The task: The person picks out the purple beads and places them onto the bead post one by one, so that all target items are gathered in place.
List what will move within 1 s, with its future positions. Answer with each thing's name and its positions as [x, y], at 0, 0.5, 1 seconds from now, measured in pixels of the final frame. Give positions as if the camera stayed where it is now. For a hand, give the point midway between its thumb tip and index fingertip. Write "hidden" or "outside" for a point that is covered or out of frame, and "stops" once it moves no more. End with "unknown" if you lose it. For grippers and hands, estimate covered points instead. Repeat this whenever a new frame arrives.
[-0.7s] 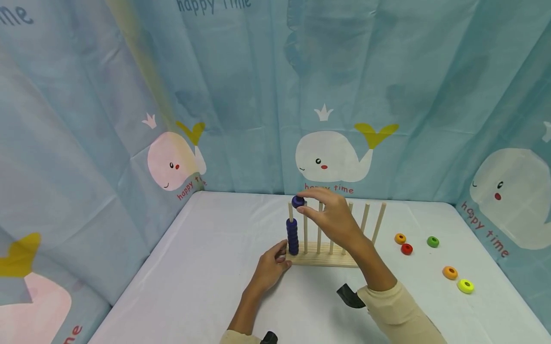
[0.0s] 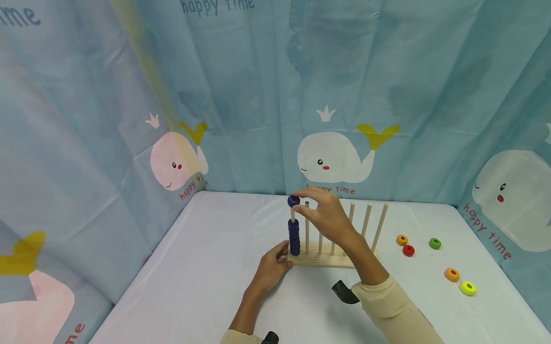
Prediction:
purple bead: [294, 201] [292, 201] [293, 217]
right hand: [288, 203] [287, 202] [310, 200]

